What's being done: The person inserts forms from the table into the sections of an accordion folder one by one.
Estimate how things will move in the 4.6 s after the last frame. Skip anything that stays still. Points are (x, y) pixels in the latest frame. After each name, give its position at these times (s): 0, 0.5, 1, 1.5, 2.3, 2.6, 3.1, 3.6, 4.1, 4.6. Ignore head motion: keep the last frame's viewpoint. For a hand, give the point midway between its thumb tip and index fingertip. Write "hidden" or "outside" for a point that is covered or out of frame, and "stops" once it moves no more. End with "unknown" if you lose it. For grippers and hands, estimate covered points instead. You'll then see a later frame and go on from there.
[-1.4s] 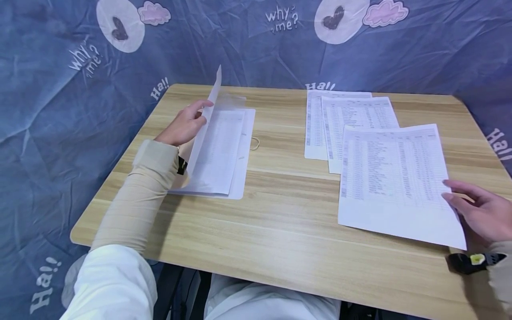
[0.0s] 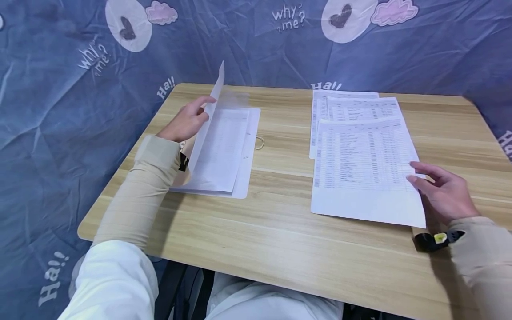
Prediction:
printed paper form: (363, 168) (355, 164) (350, 157) (341, 152) (320, 148) (312, 147) (303, 146) (295, 145) (293, 142) (287, 140)
right hand: (418, 170) (407, 163) (403, 157) (392, 151) (368, 145) (360, 143) (348, 141) (339, 137) (337, 131) (330, 129)

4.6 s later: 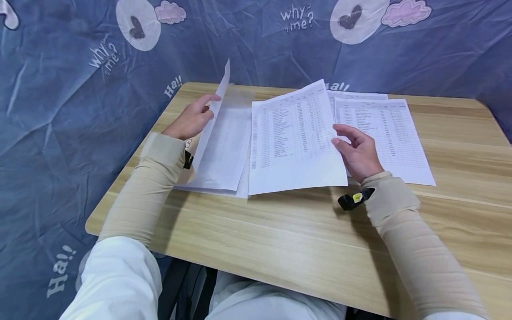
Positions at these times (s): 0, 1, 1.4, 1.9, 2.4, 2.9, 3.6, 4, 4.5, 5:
printed paper form: (294, 141) (282, 140) (278, 140) (272, 138) (266, 137) (262, 137) (253, 140) (246, 140) (241, 141) (237, 143)
translucent accordion folder: (223, 148) (221, 148) (220, 148) (218, 148) (215, 148) (214, 148) (210, 148) (205, 148) stops
right hand: (338, 131) (323, 130) (319, 129) (312, 128) (307, 128) (302, 129) (294, 132) (286, 133) (278, 135) (271, 139)

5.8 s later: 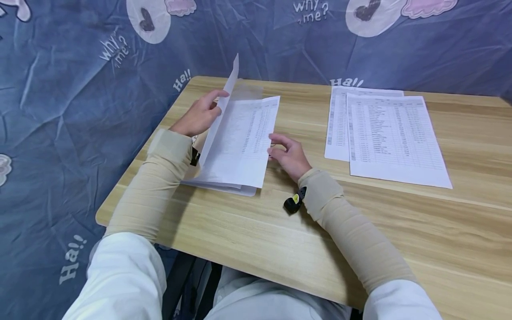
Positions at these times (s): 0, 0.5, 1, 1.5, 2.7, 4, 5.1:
translucent accordion folder: (211, 145) (211, 145) (210, 144) (210, 144) (213, 145) (220, 144) (226, 143)
right hand: (273, 142) (269, 142) (265, 142) (260, 143) (252, 141) (259, 141) (321, 133)

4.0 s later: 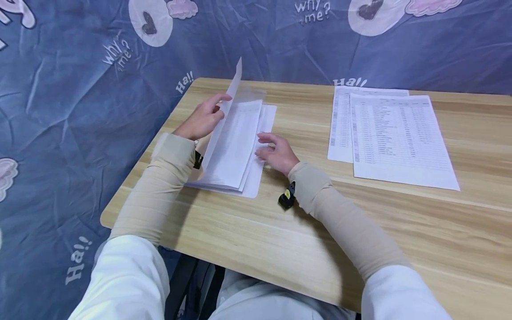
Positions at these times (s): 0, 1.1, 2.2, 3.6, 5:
printed paper form: (399, 140) (399, 140) (399, 140) (392, 139) (386, 126)
right hand: (261, 143) (323, 135) (411, 133) (454, 153) (440, 136)

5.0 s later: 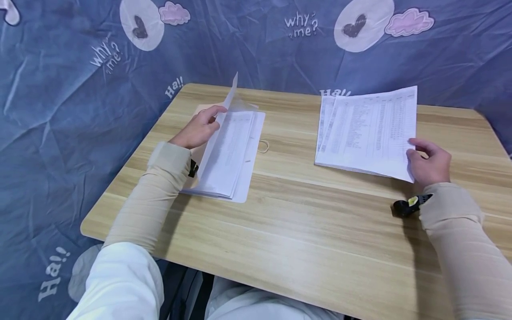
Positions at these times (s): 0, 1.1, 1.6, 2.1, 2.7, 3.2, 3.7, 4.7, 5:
printed paper form: (370, 133) (346, 140) (331, 148) (322, 149) (314, 149) (305, 147) (299, 146) (286, 142) (282, 143)
right hand: (417, 143) (393, 146) (377, 149) (366, 149) (358, 147) (350, 145) (342, 145) (329, 145) (323, 146)

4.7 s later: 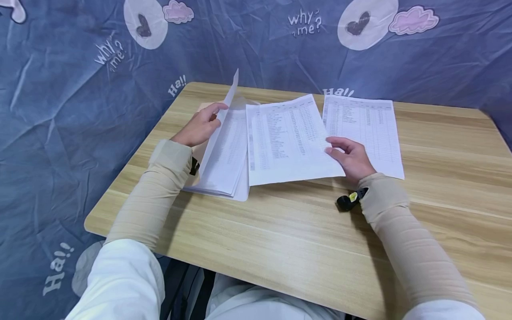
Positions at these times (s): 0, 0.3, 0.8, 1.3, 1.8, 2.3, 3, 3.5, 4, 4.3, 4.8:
printed paper form: (290, 140) (285, 141) (279, 146) (275, 146) (267, 147) (264, 145) (263, 143) (262, 142) (258, 144) (255, 146) (252, 147)
translucent accordion folder: (224, 150) (224, 151) (223, 150) (221, 150) (217, 150) (214, 150) (214, 150) (213, 150) (211, 150) stops
right hand: (332, 143) (326, 145) (320, 147) (312, 148) (305, 148) (301, 145) (301, 142) (300, 141) (294, 146) (291, 149) (288, 148)

